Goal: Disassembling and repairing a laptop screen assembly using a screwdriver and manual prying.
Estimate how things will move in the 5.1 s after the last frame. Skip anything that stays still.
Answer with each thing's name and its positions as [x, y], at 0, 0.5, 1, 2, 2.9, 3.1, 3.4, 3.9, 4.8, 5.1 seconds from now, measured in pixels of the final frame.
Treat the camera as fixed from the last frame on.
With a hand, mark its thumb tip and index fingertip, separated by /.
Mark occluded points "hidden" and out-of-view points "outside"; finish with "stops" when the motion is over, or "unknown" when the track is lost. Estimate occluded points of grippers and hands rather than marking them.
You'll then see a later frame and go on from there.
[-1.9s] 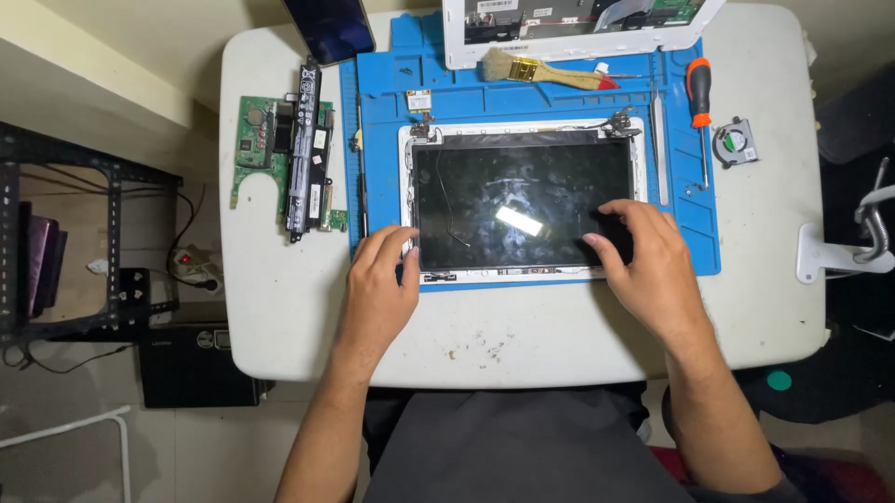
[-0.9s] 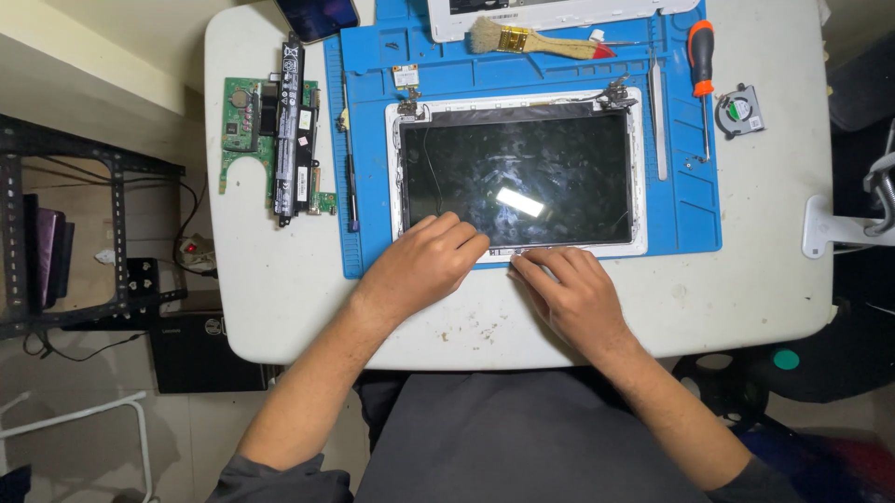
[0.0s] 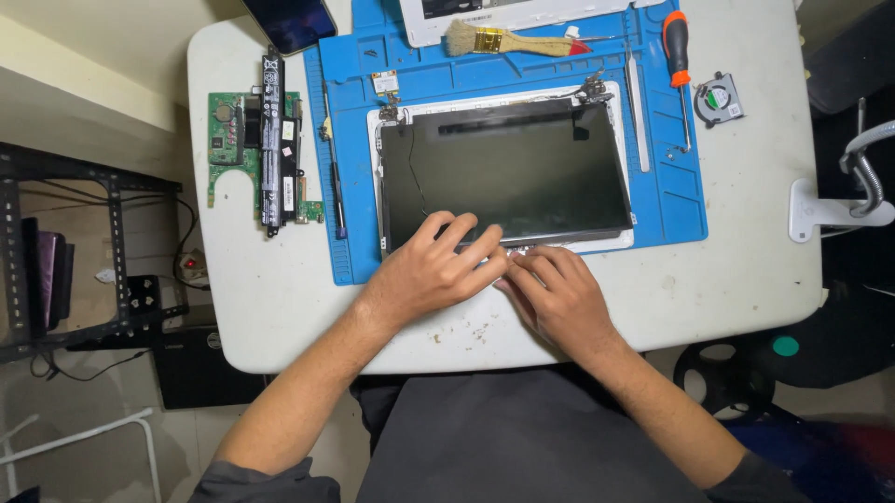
LCD screen panel: [503, 173] [520, 114] [518, 36] [504, 40] [503, 41] [503, 39] [502, 42] [500, 42] [508, 40] [507, 37]
white laptop lid with foil lining: [515, 250] [507, 188] [503, 178] [484, 184] stops
display cable with connector: hidden hidden hidden [548, 97] [521, 102] [520, 101] [517, 102] [517, 102] [521, 97] [524, 97]
left hand: [497, 256]/[493, 253] [466, 124]/[487, 126] outside [480, 7]/outside [480, 6]/outside [480, 7]/outside [479, 10]/outside [480, 8]/outside stops
right hand: [507, 277]/[509, 269] [505, 274]/[502, 265] [510, 252]/[511, 240] [509, 153]/[530, 95] [508, 149]/[523, 102] [520, 131]/[526, 103] [528, 102]/[531, 104] [525, 103]/[529, 112] [523, 87]/[537, 104] [532, 86]/[544, 93]

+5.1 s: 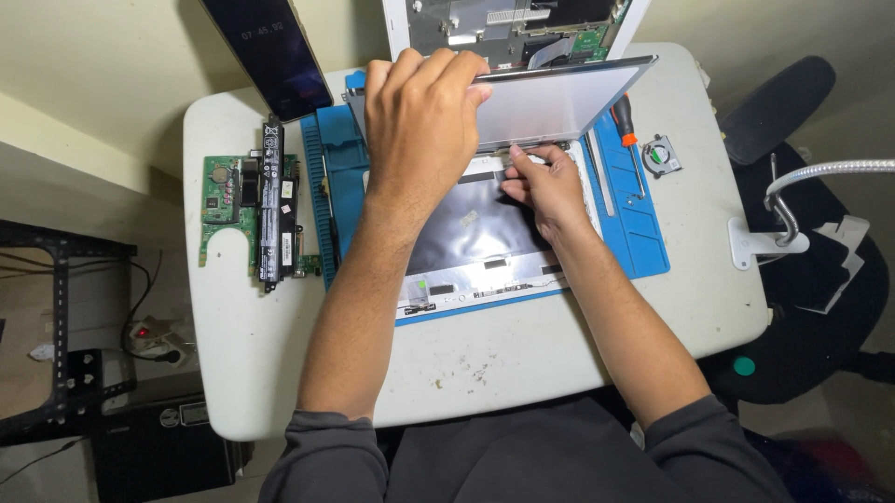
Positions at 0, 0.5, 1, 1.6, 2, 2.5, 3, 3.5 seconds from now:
right hand: [513, 146]/[522, 152] [516, 148]/[513, 152] [512, 154]/[511, 153] [504, 151]/[503, 152] stops

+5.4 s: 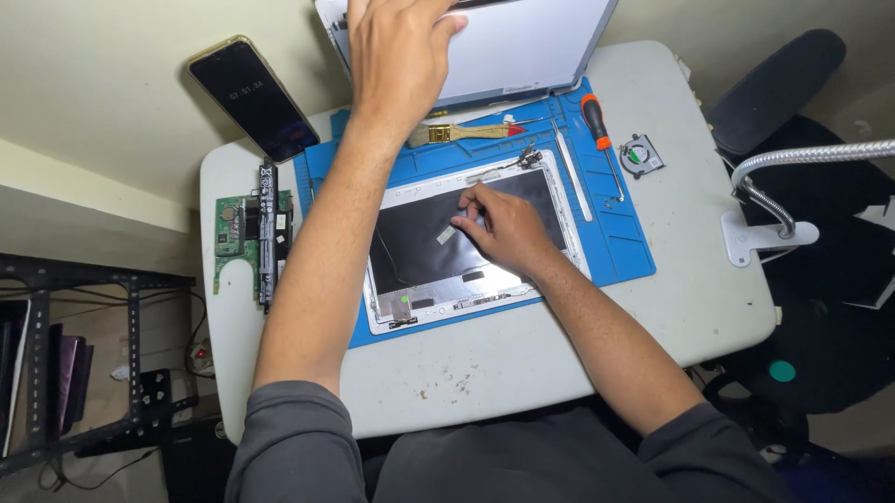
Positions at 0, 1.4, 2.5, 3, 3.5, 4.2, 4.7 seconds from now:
LCD screen panel: [482, 42] [473, 61] [441, 80] stops
left hand: [458, 15]/[455, 8] [446, 37]/[460, 15] [451, 137]/[451, 116] [475, 176]/[484, 172] [474, 166]/[485, 165] stops
right hand: [454, 221]/[465, 210] [453, 220]/[464, 209] [482, 204]/[497, 182] [496, 206]/[507, 170] [496, 203]/[499, 174] stops

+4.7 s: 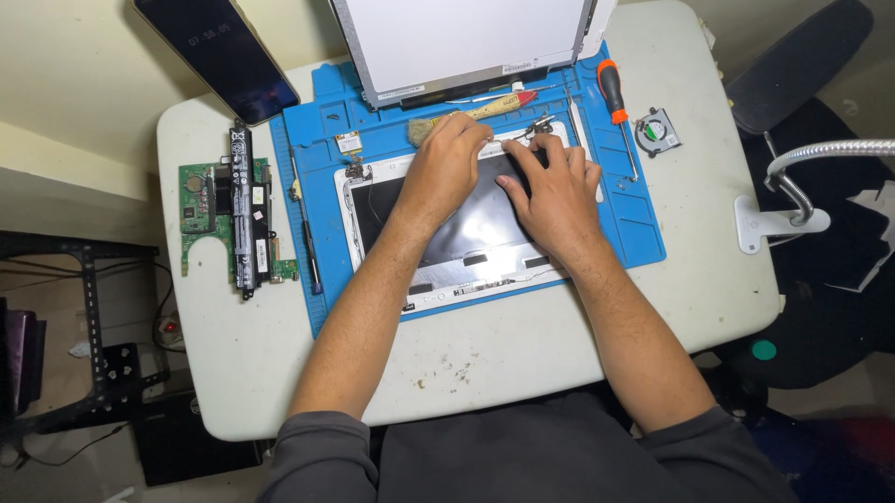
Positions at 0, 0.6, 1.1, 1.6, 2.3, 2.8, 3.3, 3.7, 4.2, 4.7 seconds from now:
left hand: [484, 137]/[492, 136] [475, 139]/[491, 141] [472, 148]/[487, 148] [466, 151]/[482, 149] [470, 142]/[478, 139] [465, 157]/[476, 158] [452, 160]/[471, 161] [347, 134]/[376, 106] [420, 298]/[428, 277] [306, 264]/[302, 261]
right hand: [503, 179]/[507, 149] [502, 180]/[506, 149] [500, 181]/[507, 147] [499, 178]/[501, 146] [493, 175]/[496, 145] [494, 174]/[494, 143] [499, 175]/[506, 137] [486, 190]/[490, 155] [497, 190]/[502, 187] [575, 137]/[588, 132]

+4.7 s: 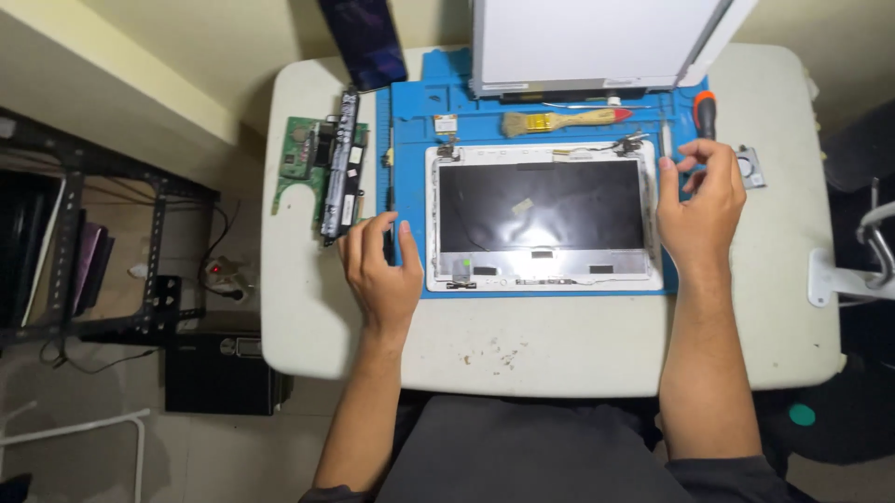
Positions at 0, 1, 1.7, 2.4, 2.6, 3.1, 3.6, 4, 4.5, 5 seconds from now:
blue-capped precision screwdriver: [390, 193] [347, 98] [384, 266] [384, 268] [428, 228] [424, 114] [432, 123] [435, 127] [443, 114] [452, 100]
left hand: [402, 222]/[399, 219] [350, 99]/[368, 88] [453, 233]/[435, 214] [477, 247]/[442, 207] [438, 227]/[448, 200] [375, 20]/[394, 71] [388, 33]/[405, 80] [404, 39]/[416, 86] [446, 67]/[453, 115] [456, 82]/[472, 76]
right hand: [672, 157]/[686, 154] [450, 231]/[446, 199] [447, 131]/[446, 136] [448, 131]/[453, 136] [465, 157]/[464, 149] [471, 166]/[473, 159] [471, 166]/[465, 158] [471, 166]/[465, 158] [473, 166]/[472, 163] [469, 169]/[466, 153]

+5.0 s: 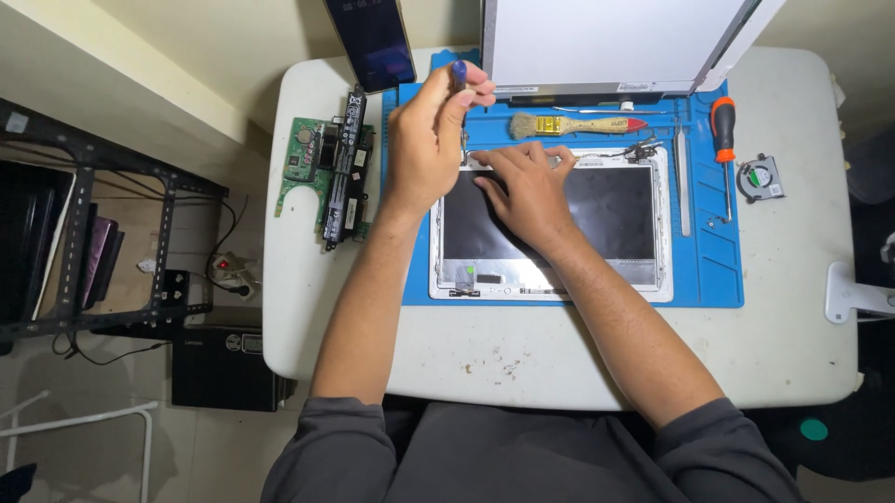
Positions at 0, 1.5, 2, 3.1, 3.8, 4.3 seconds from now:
blue-capped precision screwdriver: [461, 106] [457, 115] [410, 93] [412, 107] stops
left hand: [466, 91]/[482, 85] [470, 119]/[484, 101] [435, 92]/[426, 88] [429, 102]/[423, 102] [431, 102]/[425, 105] [436, 108]/[407, 54]
right hand: [478, 177]/[475, 160] [474, 160]/[474, 128] [465, 174]/[470, 159] [463, 179]/[472, 170] stops

